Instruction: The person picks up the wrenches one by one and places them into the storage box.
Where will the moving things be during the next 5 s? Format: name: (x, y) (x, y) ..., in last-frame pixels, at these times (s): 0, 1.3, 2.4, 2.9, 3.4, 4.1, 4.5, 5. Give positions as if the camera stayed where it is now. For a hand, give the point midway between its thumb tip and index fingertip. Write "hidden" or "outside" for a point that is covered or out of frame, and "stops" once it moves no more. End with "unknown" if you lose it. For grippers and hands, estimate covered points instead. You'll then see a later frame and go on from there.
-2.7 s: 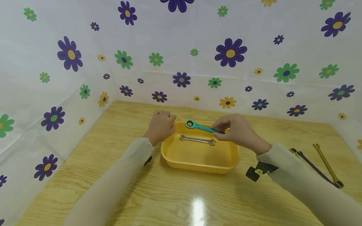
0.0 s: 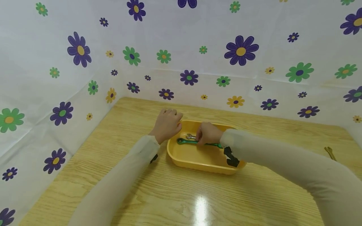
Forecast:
right hand: (190, 142) (191, 142) (202, 125) (231, 124) (267, 131) (299, 140) (305, 147) (302, 158)

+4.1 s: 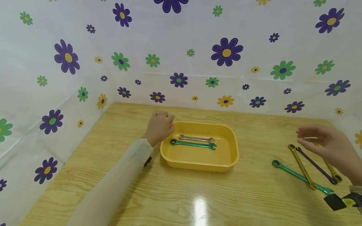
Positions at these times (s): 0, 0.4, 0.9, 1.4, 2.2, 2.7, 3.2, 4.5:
right hand: (284, 135) (291, 142) (289, 152) (290, 158) (286, 161) (289, 162) (292, 159) (293, 166)

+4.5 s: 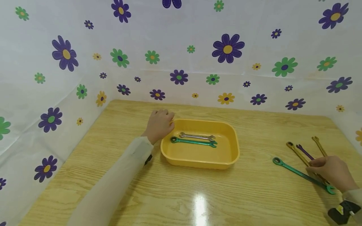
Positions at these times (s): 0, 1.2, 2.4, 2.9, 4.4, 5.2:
gold ratchet wrench: (307, 163) (307, 163) (308, 162) (308, 160) (296, 141) (269, 130)
right hand: (293, 164) (293, 162) (295, 160) (295, 157) (282, 142) (259, 132)

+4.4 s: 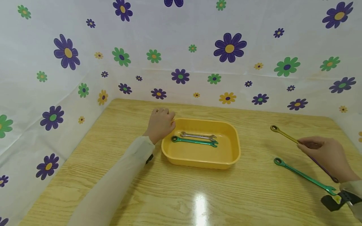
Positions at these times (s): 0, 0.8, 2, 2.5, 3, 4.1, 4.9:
gold ratchet wrench: (298, 142) (270, 130) (221, 124) (208, 130) (202, 135) (196, 142) (194, 143)
right hand: (284, 142) (261, 132) (216, 126) (205, 132) (199, 135) (192, 141) (188, 143)

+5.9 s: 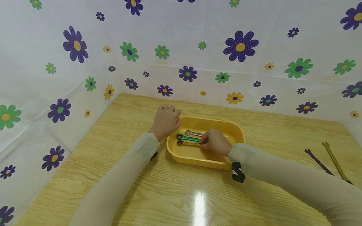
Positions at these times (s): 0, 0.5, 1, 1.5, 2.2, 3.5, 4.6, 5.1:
right hand: (193, 144) (193, 144) (193, 145) (193, 145) (193, 144) (202, 129) (247, 127) (274, 131)

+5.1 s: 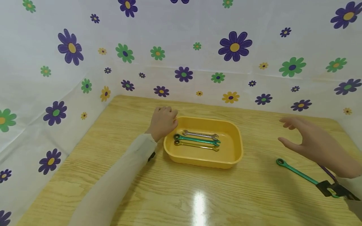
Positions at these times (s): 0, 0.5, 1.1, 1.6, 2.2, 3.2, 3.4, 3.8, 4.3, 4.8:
right hand: (268, 130) (288, 135) (301, 142) (306, 150) (310, 154) (308, 161) stops

